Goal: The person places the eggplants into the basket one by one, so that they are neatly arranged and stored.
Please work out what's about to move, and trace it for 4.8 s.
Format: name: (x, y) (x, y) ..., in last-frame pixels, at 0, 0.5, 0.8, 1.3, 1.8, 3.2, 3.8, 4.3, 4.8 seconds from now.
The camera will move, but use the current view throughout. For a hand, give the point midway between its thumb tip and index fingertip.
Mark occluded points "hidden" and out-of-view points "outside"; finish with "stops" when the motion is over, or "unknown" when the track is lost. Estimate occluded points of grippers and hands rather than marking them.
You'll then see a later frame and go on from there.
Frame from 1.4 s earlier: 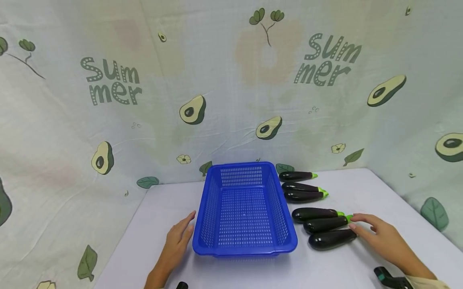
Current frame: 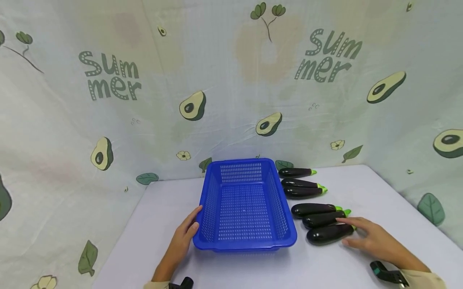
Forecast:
dark purple eggplant: (330, 233) (331, 234) (330, 234) (331, 235) (333, 235) (333, 208) (334, 206) (329, 198) (326, 192)
right hand: (344, 235) (342, 237) (341, 237) (341, 237) (343, 238) (343, 213) (345, 211) (341, 204) (338, 199)

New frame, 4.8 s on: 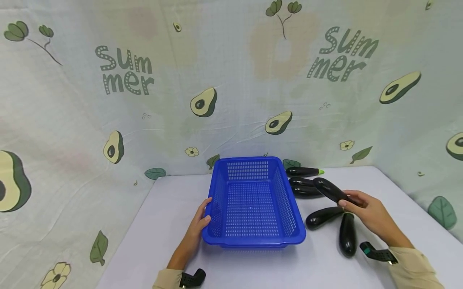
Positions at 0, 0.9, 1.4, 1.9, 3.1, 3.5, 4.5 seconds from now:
dark purple eggplant: (335, 193) (322, 180) (311, 175) (302, 171) (282, 162) (273, 161) (257, 162)
right hand: (347, 199) (333, 188) (322, 182) (313, 176) (292, 166) (283, 164) (266, 165)

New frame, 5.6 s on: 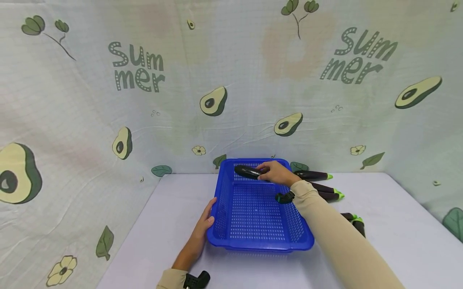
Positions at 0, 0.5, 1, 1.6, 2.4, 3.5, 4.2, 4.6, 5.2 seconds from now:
dark purple eggplant: (251, 173) (250, 178) (251, 179) (250, 181) (250, 183) (255, 183) stops
right hand: (258, 175) (257, 179) (257, 181) (256, 182) (257, 183) (258, 178) (279, 168) (290, 172) (313, 187)

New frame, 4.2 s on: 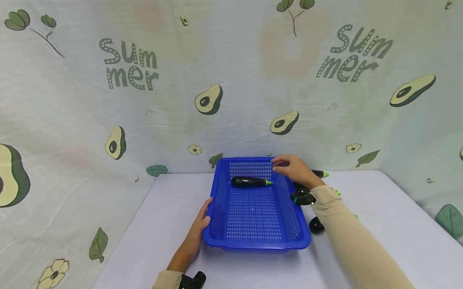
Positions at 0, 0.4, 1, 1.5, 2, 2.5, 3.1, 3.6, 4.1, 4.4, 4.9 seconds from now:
right hand: (275, 167) (286, 171) (309, 186) (322, 193) (341, 201) (356, 212) (358, 223) (356, 232) (355, 237) stops

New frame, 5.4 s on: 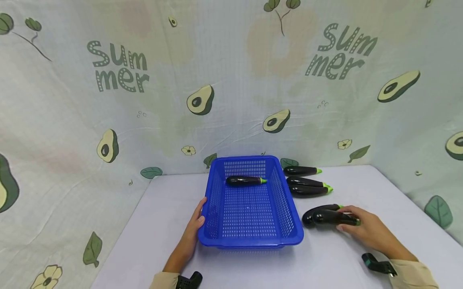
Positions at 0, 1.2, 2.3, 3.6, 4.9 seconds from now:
dark purple eggplant: (336, 218) (333, 208) (323, 193) (314, 180) (298, 169)
right hand: (342, 223) (341, 216) (334, 200) (323, 184) (306, 174)

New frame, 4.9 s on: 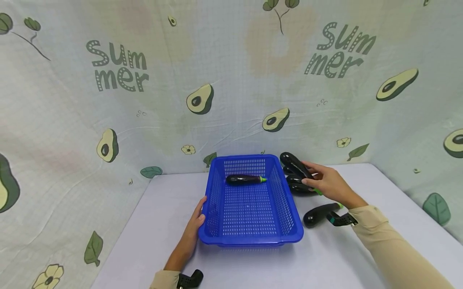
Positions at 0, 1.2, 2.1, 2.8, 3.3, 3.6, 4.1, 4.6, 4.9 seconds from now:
dark purple eggplant: (298, 168) (285, 164) (272, 159) (265, 160) (259, 158) (258, 158) (252, 162) (247, 166) (245, 169)
right hand: (306, 172) (292, 167) (278, 162) (270, 162) (266, 161) (263, 161) (258, 164) (254, 169) (252, 171)

